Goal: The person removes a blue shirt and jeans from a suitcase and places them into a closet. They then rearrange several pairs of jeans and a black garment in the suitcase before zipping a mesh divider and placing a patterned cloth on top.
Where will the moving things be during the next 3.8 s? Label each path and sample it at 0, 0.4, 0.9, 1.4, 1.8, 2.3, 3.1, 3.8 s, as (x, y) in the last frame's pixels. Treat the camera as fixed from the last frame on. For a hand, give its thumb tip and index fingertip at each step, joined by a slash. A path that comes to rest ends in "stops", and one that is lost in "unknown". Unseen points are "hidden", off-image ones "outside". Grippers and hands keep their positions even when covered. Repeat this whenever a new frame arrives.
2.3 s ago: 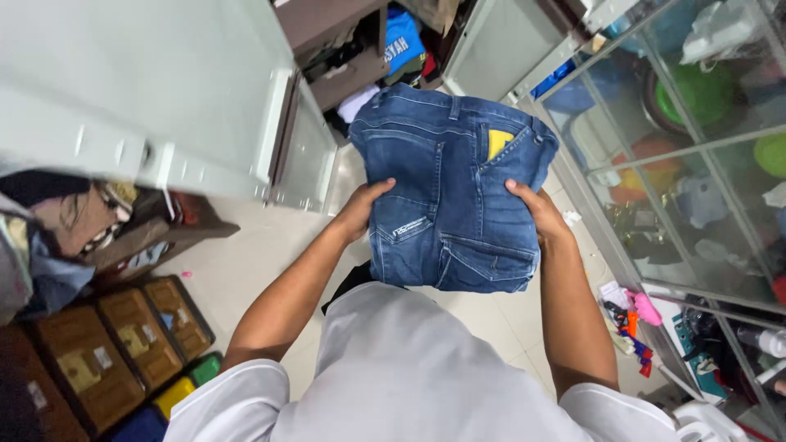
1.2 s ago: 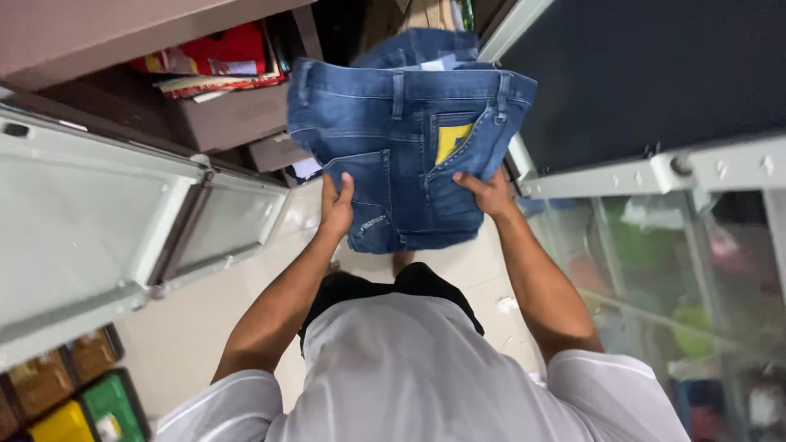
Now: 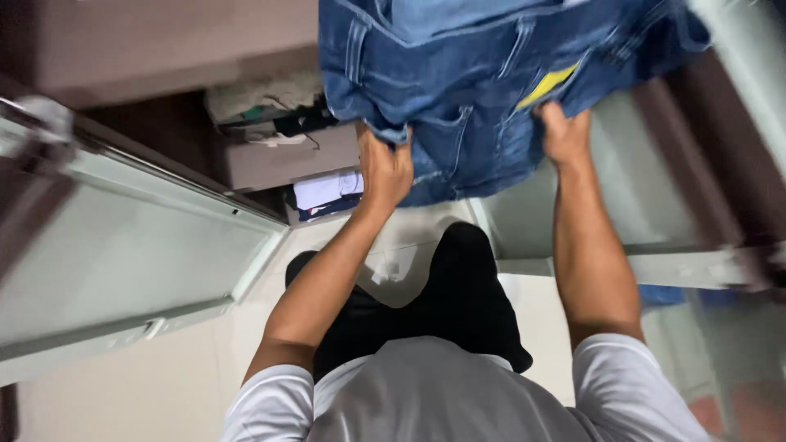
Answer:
folded blue jeans: (479, 92) (458, 60) (447, 44) (421, 43) (438, 31) (440, 21) (440, 22) (437, 40)
left hand: (409, 128)/(386, 110) (385, 63)/(354, 55) (382, 8)/(379, 14) (367, 16)/(328, 8) (422, 55)/(409, 18) (427, 57)/(411, 21) (419, 50)/(401, 16) (429, 107)/(415, 77)
right hand: (547, 103)/(543, 83) (502, 49)/(502, 45) outside (443, 0)/outside outside (451, 9)/outside (407, 27)/outside (410, 43)/(422, 10)

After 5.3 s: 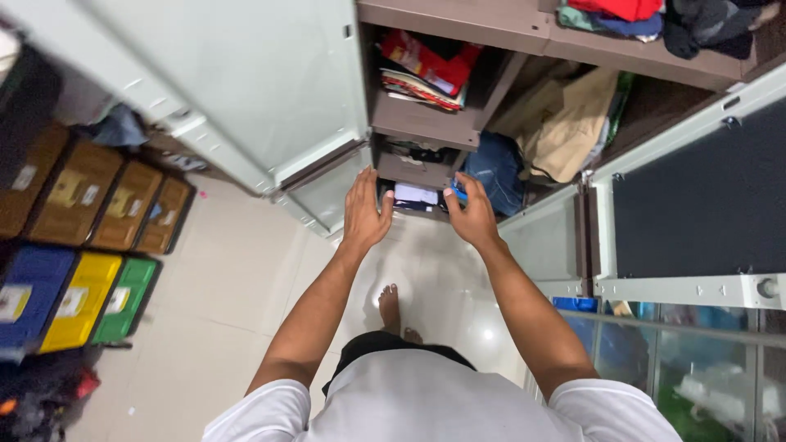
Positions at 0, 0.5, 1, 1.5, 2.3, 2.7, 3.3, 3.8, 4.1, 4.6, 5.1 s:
left hand: (390, 194)/(374, 170) (253, 234)/(225, 215) (66, 317)/(28, 308) outside outside outside outside outside outside outside outside
right hand: (448, 189)/(460, 172) (316, 200)/(324, 176) (112, 258)/(118, 228) outside outside outside outside outside outside outside outside

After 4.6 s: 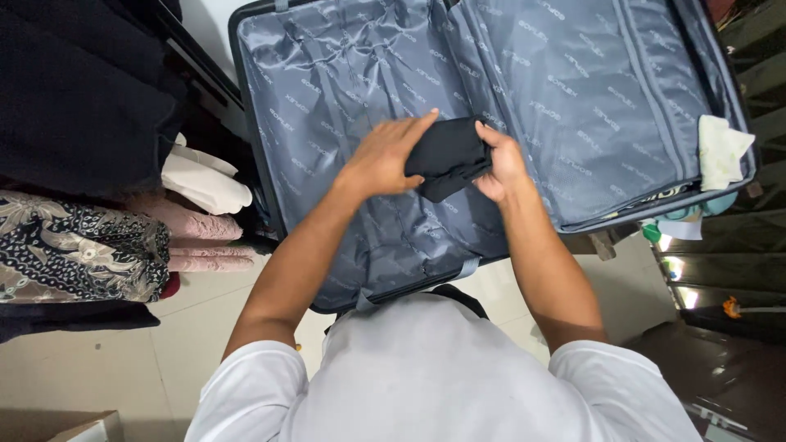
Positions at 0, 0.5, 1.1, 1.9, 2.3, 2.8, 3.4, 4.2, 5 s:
black garment: (447, 157) (406, 159) (410, 169) (409, 161) (421, 160) (408, 165) (409, 168) (403, 175) (375, 194)
left hand: (419, 180)/(427, 105) (375, 149)/(386, 141) (399, 175)/(372, 132) (366, 150)/(347, 128) (345, 144)/(329, 135) (366, 158)/(338, 146) (374, 146)/(357, 133) (388, 173)/(355, 161) (358, 196)/(336, 177)
right hand: (482, 120)/(462, 124) (453, 133)/(423, 138) (427, 175)/(453, 146) (459, 153)/(466, 144) (496, 141)/(499, 134) (450, 171)/(473, 133) (420, 145)/(413, 144) (427, 173)/(453, 152) (393, 201)/(407, 184)

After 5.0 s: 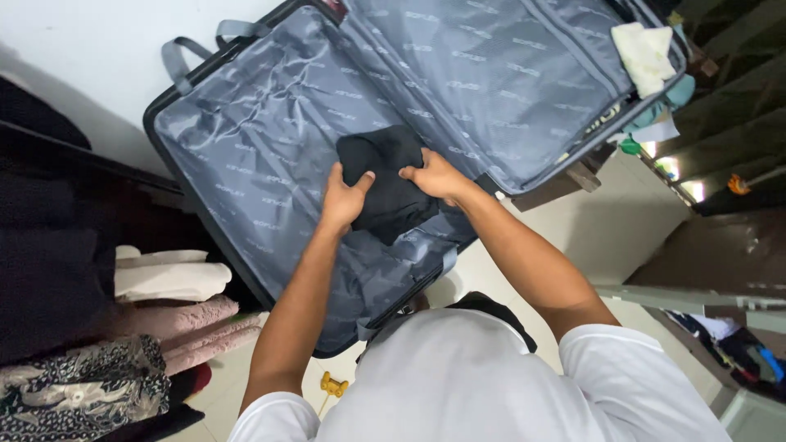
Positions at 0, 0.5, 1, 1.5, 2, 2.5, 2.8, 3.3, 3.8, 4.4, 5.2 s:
black garment: (387, 182) (540, 216) (705, 326) outside outside outside outside outside outside outside outside
small white cloth: (643, 56) (643, 56) (643, 56) (643, 56) (643, 56) (779, 158) outside outside outside outside outside
left hand: (370, 174)/(349, 165) (513, 195)/(504, 180) (666, 288)/(659, 272) (734, 308)/(719, 291) (765, 189)/(740, 168) (751, 156)/(719, 129) (772, 162)/(761, 154) outside outside outside outside
right hand: (402, 173)/(413, 160) (559, 211)/(555, 188) (738, 343)/(710, 313) outside outside outside outside outside outside outside outside

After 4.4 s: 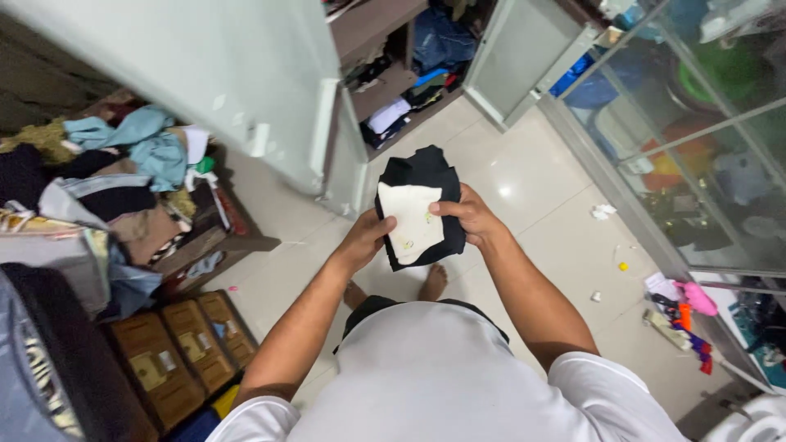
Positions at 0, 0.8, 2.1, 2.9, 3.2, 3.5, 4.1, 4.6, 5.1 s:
black garment: (420, 206) (484, 137) outside outside outside outside outside outside outside
small white cloth: (411, 221) (476, 140) outside outside outside outside outside outside outside
left hand: (395, 218)/(405, 203) (488, 112)/(458, 111) outside outside outside outside outside outside (395, 70)/(367, 80)
right hand: (433, 207)/(421, 192) (504, 120)/(513, 99) outside outside outside outside outside outside (416, 5)/(406, 3)

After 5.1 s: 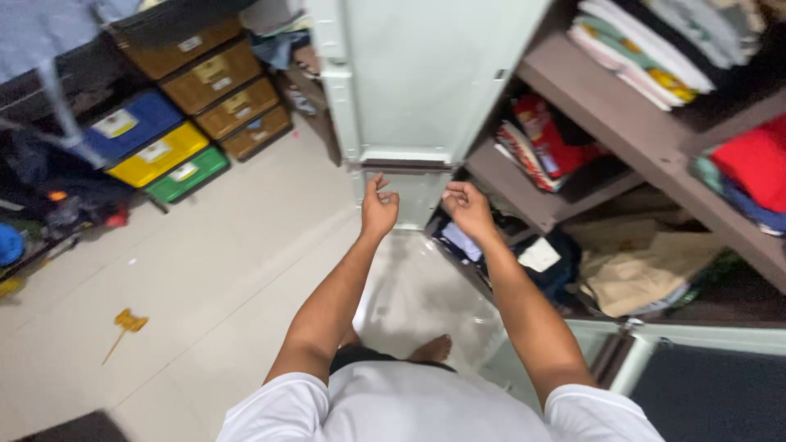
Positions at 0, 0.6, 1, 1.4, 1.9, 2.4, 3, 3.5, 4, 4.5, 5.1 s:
left hand: (395, 193)/(381, 173) (245, 170)/(226, 152) (189, 133)/(169, 115) (160, 104)/(142, 84) (166, 45)/(156, 23) (282, 50)/(279, 32) (321, 72)/(325, 54) (301, 37)/(295, 35) (250, 23)/(243, 22) (262, 25)/outside (235, 2)/outside
right hand: (446, 193)/(449, 186) (292, 167)/(297, 159) (231, 107)/(238, 101) (237, 70)/(244, 65) (295, 36)/(302, 28) (333, 24)/(327, 7) (344, 54)/(343, 42) (324, 16)/(322, 7) outside outside outside

